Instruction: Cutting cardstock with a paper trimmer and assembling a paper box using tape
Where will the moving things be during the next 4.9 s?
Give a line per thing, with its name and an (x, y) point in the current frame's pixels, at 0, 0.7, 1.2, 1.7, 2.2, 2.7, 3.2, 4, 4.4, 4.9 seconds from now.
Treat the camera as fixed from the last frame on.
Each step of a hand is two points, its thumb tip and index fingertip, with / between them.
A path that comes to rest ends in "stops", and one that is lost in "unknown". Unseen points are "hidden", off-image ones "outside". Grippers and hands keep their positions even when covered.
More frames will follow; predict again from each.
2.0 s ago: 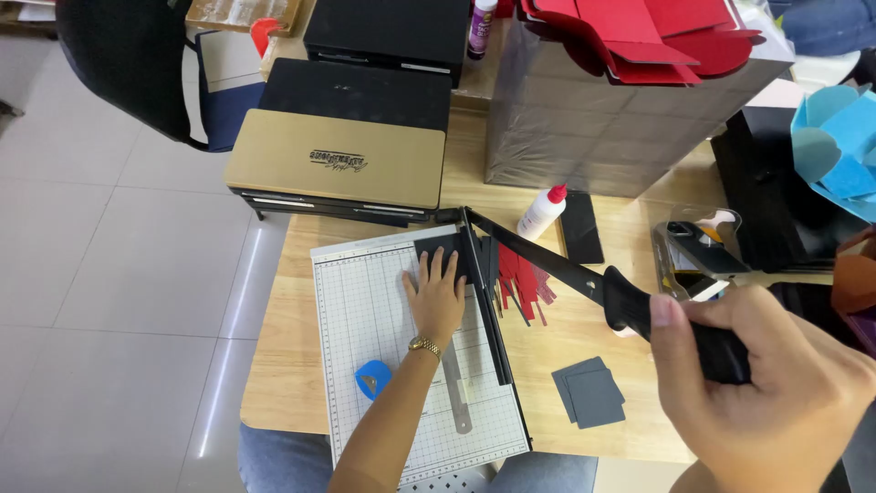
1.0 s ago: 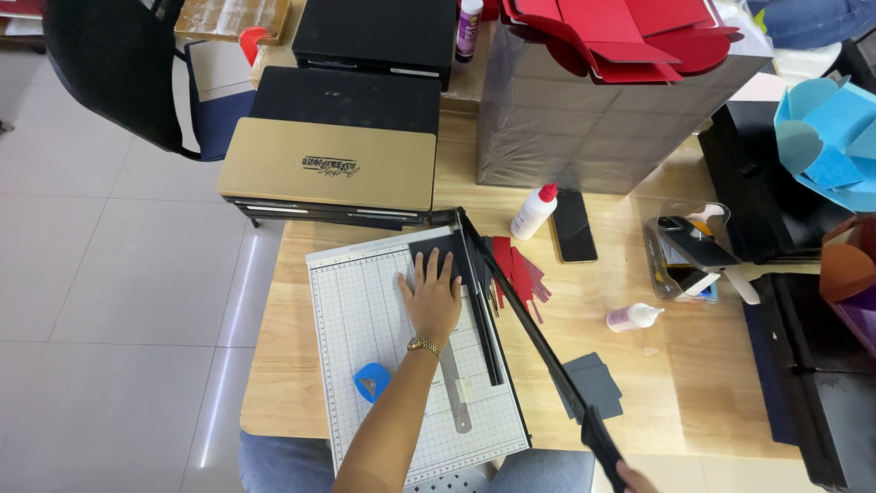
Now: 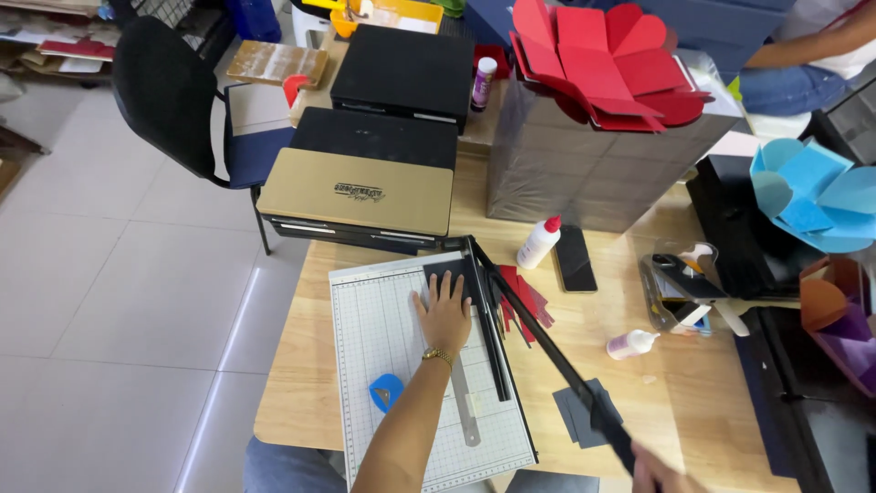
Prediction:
black trimmer blade arm with handle: (597, 408) (619, 330) (613, 269) (600, 317) (601, 326) (603, 324) (601, 321) (604, 322) stops
dark gray cardstock square: (448, 279) (461, 306) (475, 361) (468, 429) (447, 390) (461, 335) (452, 329) (461, 331) (482, 295) (474, 291)
left hand: (468, 297)/(461, 276) (483, 332)/(467, 306) (501, 422)/(494, 352) outside/(509, 453) (436, 376)/(444, 359) (444, 323)/(450, 302) (432, 322)/(442, 312) (451, 345)/(455, 317) (475, 308)/(467, 281) (464, 310)/(457, 276)
right hand: (646, 446)/(638, 427) (671, 333)/(657, 363) (660, 235)/(682, 279) (629, 295)/(649, 329) (629, 312)/(644, 346) (637, 314)/(647, 344) (644, 314)/(646, 332) (649, 314)/(654, 342) (655, 317)/(657, 336) (658, 321)/(661, 346)

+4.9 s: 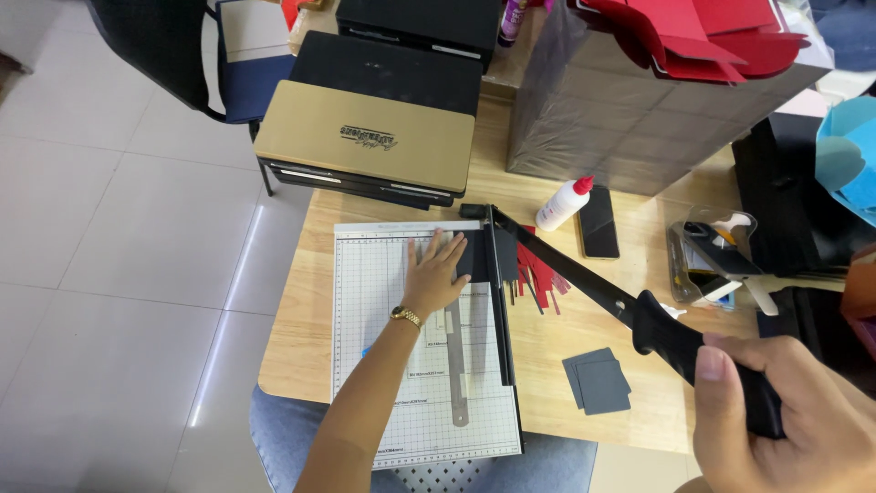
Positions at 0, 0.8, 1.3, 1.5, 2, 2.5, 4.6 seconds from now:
black trimmer blade arm with handle: (647, 323) (654, 334) (652, 342) (650, 340) (646, 350) (647, 353) (636, 363)
right hand: (718, 341)/(714, 368) (723, 353)/(722, 374) (720, 363)/(715, 377) (720, 363)/(719, 385) (716, 381)/(702, 383) (716, 386)/(700, 392) (721, 442)/(662, 399)

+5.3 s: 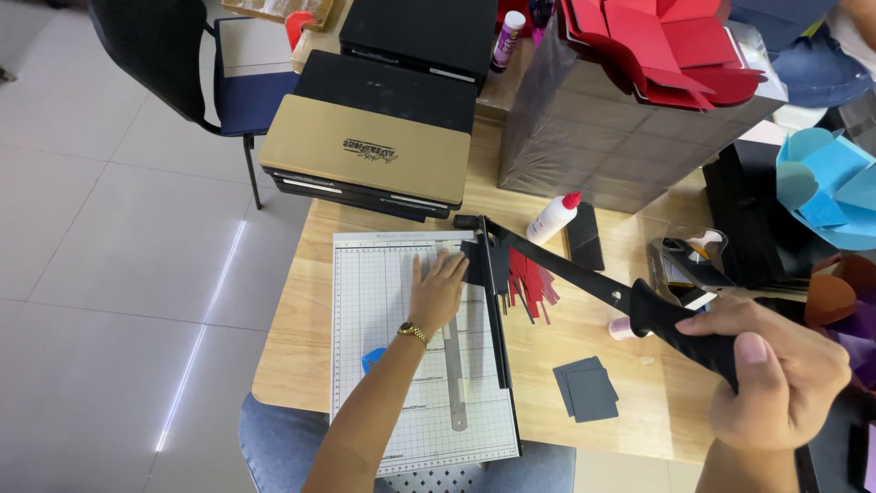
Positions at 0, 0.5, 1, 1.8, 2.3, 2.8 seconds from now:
left hand: (463, 285)/(469, 260) (465, 277)/(458, 257) (462, 279)/(456, 249) stops
right hand: (748, 332)/(689, 323) (750, 339)/(691, 328) (748, 346)/(688, 335) (749, 353)/(688, 344) stops

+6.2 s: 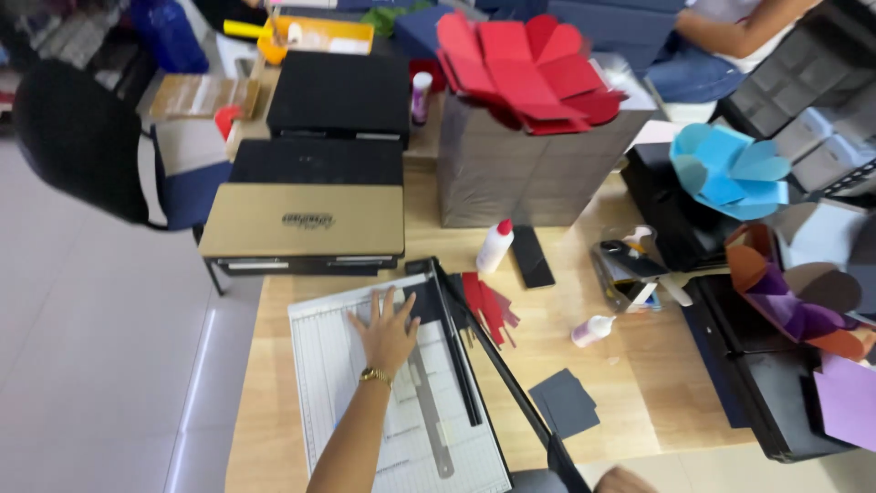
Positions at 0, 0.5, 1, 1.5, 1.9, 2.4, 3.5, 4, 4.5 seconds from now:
black trimmer blade arm with handle: (556, 452) (567, 312) stops
dark gray cardstock square: (426, 303) (442, 334) (490, 412) (541, 458) (483, 451) (320, 476) (364, 467) (448, 470) (459, 466)
blue corner punch: (351, 426) (351, 426) (351, 426) (351, 426) (351, 426) hidden (468, 416) (508, 432) (521, 432)
left hand: (418, 319)/(415, 297) (435, 354)/(435, 329) (476, 434)/(474, 403) (509, 479)/(490, 439) (467, 492)/outside outside outside/(341, 492) outside outside
right hand: (570, 483)/(621, 491) (623, 313)/(584, 300) (546, 388)/(545, 373) (559, 448)/(565, 436) (528, 406)/(506, 411) (356, 410)/(339, 399) (469, 429)/(461, 390) (512, 440)/(502, 402) (529, 446)/(518, 416)

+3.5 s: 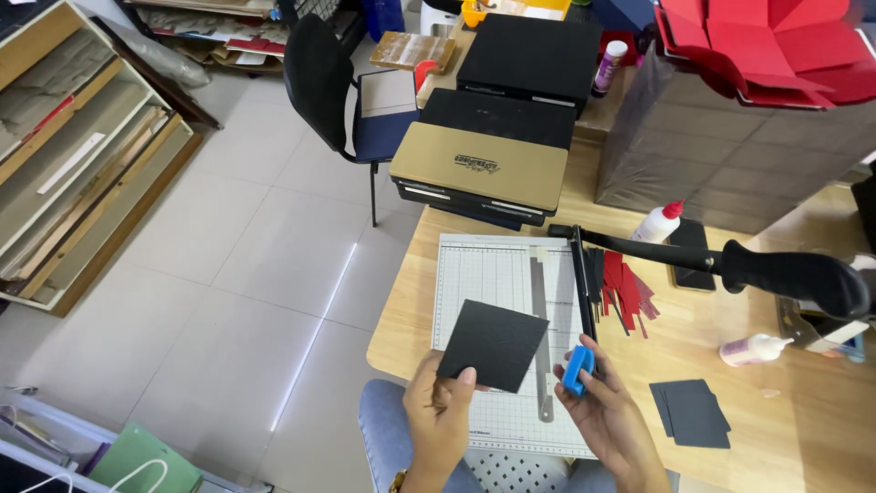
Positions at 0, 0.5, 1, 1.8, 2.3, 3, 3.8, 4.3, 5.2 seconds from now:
dark gray cardstock square: (493, 346) (563, 378) (575, 380) (570, 375) (572, 380) (572, 383) (568, 395) (574, 395) (456, 361)
blue corner punch: (579, 370) (624, 389) (638, 394) (631, 388) (628, 392) (632, 400) (618, 388) (623, 390) (798, 446)
left hand: (471, 369)/(469, 359) (535, 394)/(531, 393) (546, 394)/(526, 409) (557, 397)/(542, 374) (555, 399)/(544, 376) (557, 400)/(546, 377) (547, 389)/(551, 310) (554, 386)/(557, 313) (440, 365)/(431, 319)
right hand: (582, 371)/(581, 338) (629, 388)/(625, 355) (645, 401)/(638, 375) (642, 390)/(625, 365) (640, 397)/(626, 371) (640, 401)/(629, 380) (625, 382)/(609, 361) (629, 385)/(616, 372) (783, 428)/(814, 448)

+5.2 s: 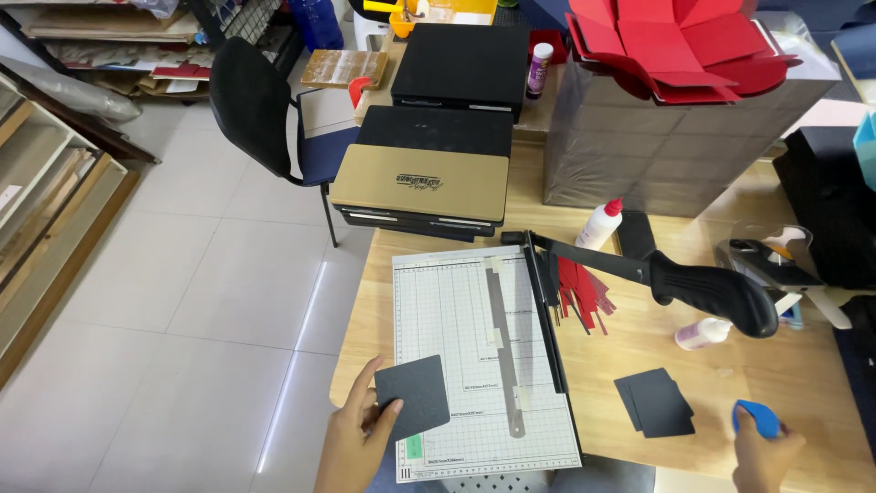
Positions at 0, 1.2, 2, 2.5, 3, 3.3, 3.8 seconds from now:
dark gray cardstock square: (412, 397) (473, 385) (665, 414) (682, 469) (670, 424) (664, 432) (674, 434)
stack of dark gray cardstock squares: (654, 403) (654, 403) (654, 403) (685, 465) (672, 424) (666, 432) (676, 434)
left hand: (396, 404)/(382, 357) (466, 400)/(429, 350) (642, 442)/(645, 398) (666, 482)/(668, 427) (650, 440)/(683, 415) (654, 441)/(682, 417) (670, 450)/(695, 420)
right hand: (740, 403)/(770, 419) (637, 413)/(635, 392) (684, 425)/(704, 420) (668, 480)/(676, 473) (669, 432)/(694, 419) (659, 438)/(684, 421) (675, 446)/(694, 424)

